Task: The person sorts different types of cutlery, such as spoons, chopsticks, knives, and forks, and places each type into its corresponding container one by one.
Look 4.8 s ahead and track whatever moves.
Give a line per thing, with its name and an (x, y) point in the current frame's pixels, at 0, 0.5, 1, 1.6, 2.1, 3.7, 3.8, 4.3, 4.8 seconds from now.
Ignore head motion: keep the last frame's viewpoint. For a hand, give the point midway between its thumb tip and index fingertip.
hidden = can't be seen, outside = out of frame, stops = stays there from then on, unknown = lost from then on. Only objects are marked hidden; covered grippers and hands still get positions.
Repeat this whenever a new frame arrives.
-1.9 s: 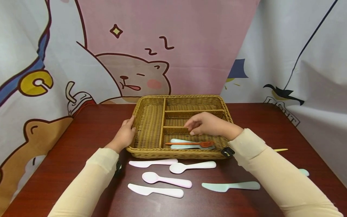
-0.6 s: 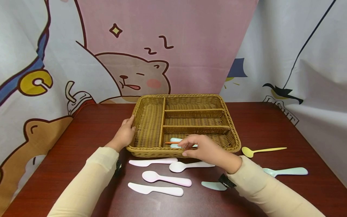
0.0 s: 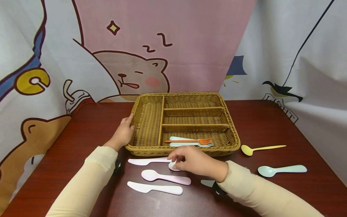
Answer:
pale pink plastic spoon: (165, 177) (165, 177) (165, 177) (165, 177) (165, 177) (169, 156) (170, 152) (176, 137) (181, 122)
right hand: (174, 164) (171, 173) (173, 177) (175, 181) (177, 180) (182, 158) (183, 154) (189, 141) (194, 125)

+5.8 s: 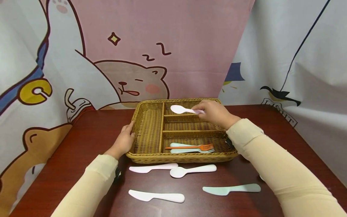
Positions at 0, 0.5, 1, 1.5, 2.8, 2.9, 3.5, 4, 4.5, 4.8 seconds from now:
pale pink plastic spoon: (188, 110) (192, 107) (192, 107) (192, 108) (189, 112) (189, 113) (191, 117) stops

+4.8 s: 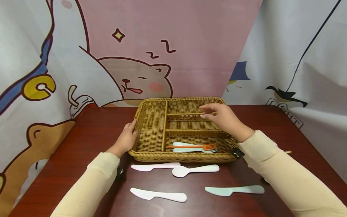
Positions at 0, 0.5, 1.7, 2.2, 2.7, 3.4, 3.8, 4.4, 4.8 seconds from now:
right hand: (204, 113) (211, 125) (207, 163) (209, 171) (210, 173) stops

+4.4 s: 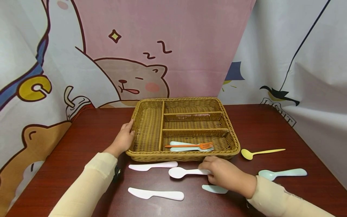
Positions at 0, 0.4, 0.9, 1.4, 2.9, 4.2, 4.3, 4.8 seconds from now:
white plastic spoon: (192, 172) (192, 171) (193, 153) (195, 129) (194, 105) (192, 109) stops
right hand: (208, 173) (208, 171) (209, 154) (211, 132) (207, 108) (206, 110) stops

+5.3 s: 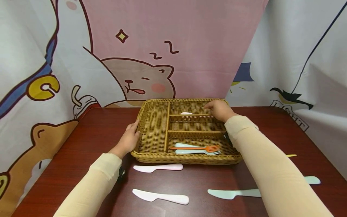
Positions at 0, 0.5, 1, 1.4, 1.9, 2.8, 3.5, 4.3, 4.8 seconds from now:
mint green plastic spoon: (312, 180) (312, 180) (312, 180) (312, 180) (312, 180) (312, 180) (312, 180) (312, 180) (294, 181)
right hand: (211, 110) (212, 107) (218, 106) (226, 114) (238, 125) (265, 142) (286, 160) (301, 177) (304, 183)

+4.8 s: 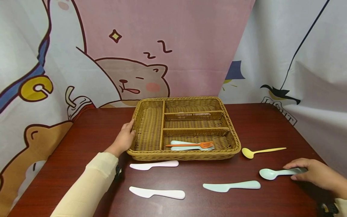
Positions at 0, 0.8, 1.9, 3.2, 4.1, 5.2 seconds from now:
mint green plastic spoon: (283, 172) (282, 171) (275, 151) (243, 119) (219, 106) (202, 100)
right hand: (293, 175) (292, 175) (284, 156) (252, 122) (228, 109) (213, 103)

